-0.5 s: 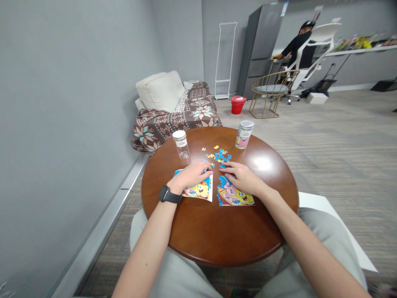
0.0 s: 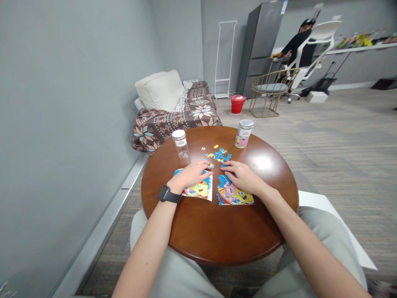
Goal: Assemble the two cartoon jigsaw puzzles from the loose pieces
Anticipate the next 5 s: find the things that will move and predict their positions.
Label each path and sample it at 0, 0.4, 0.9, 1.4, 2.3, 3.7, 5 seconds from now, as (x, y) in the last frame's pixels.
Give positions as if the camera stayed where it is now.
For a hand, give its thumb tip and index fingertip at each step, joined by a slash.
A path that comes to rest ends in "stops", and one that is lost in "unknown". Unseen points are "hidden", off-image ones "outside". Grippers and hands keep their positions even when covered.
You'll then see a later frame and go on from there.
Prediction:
blue jigsaw piece: (223, 166) (224, 166) (229, 166) (230, 168) (228, 166) (224, 170) (226, 173)
left hand: (212, 173)/(212, 171) (212, 173)/(212, 173) (212, 172)/(213, 172) (213, 172)/(213, 173) (212, 173)/(212, 171) (196, 162)/(198, 165) (203, 166)/(201, 168)
right hand: (226, 171)/(220, 171) (226, 172)/(219, 170) (231, 168)/(225, 166) (231, 169)/(230, 167) (231, 168)/(227, 168) (227, 168)/(223, 168) (228, 175)/(228, 173)

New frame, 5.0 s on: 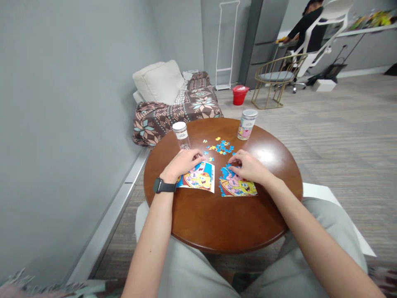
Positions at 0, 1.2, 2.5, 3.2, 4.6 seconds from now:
right hand: (230, 167)/(230, 166) (236, 159)/(232, 160) (228, 145)/(223, 140) (224, 147)/(222, 146) (222, 151)/(219, 152)

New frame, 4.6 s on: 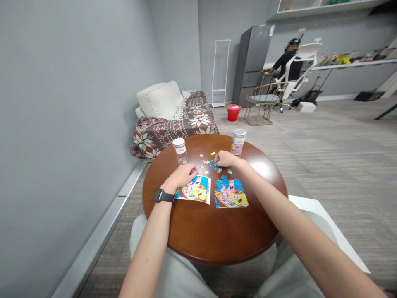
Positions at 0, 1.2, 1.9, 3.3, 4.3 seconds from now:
blue jigsaw piece with white back: (215, 164) (216, 185) (214, 183) (214, 178) (214, 183)
right hand: (217, 165)/(215, 166) (217, 183)/(214, 185) (216, 184)/(213, 185) (215, 180)/(215, 178) (217, 184)/(213, 184)

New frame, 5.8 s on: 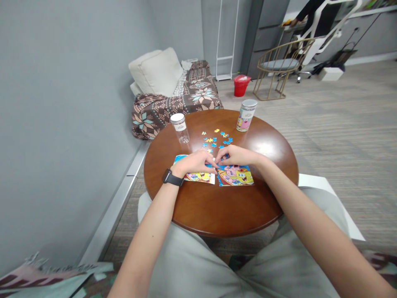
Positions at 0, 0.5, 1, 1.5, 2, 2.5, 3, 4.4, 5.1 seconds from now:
left hand: (217, 173)/(218, 171) (217, 173)/(217, 167) (215, 172)/(213, 159) (212, 161)/(210, 156) (210, 158)/(210, 154) (205, 153)/(207, 150) (205, 154)/(206, 152) (206, 156)/(207, 155) (206, 155)/(209, 152)
right hand: (220, 165)/(215, 166) (221, 149)/(219, 152) (230, 145)/(227, 146) (235, 140)/(234, 143) (226, 143)/(226, 147) (223, 153)/(223, 152) (229, 142)/(226, 144) (231, 150)/(222, 149) (229, 151)/(223, 148)

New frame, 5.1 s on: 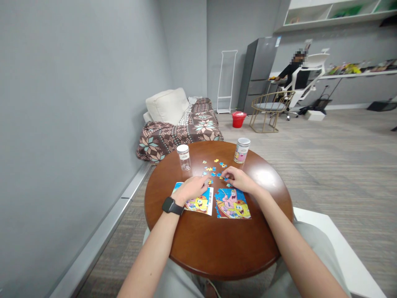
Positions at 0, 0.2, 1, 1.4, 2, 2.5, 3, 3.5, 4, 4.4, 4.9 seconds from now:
blue jigsaw piece: hidden hidden hidden hidden (228, 170) (228, 170) (228, 170) (231, 172) (216, 184) stops
right hand: (229, 181)/(222, 178) (233, 182)/(223, 178) (230, 181)/(226, 177) (229, 180)/(226, 177) (234, 174)/(232, 174) (232, 175)/(228, 170) (230, 172)/(229, 167) (230, 175)/(231, 172) (218, 184)/(216, 183) (217, 186)/(217, 187) (218, 187)/(216, 187)

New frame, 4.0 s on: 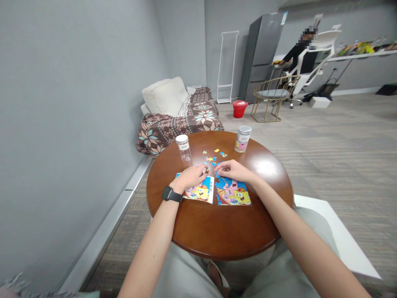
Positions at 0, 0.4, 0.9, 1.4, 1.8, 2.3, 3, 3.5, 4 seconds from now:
left hand: (206, 175)/(207, 173) (205, 175)/(206, 174) (206, 175)/(207, 172) (194, 162)/(197, 166) (185, 153)/(187, 159) (205, 168)/(205, 165) (215, 189)/(213, 179) (212, 187)/(212, 177) (208, 188)/(209, 174)
right hand: (218, 174)/(216, 173) (217, 176)/(217, 177) (218, 177)/(217, 177) (218, 174)/(217, 174) (219, 175)/(216, 175) (220, 178)/(215, 179) (218, 171)/(216, 171) (238, 159)/(234, 158) (232, 170)/(229, 167)

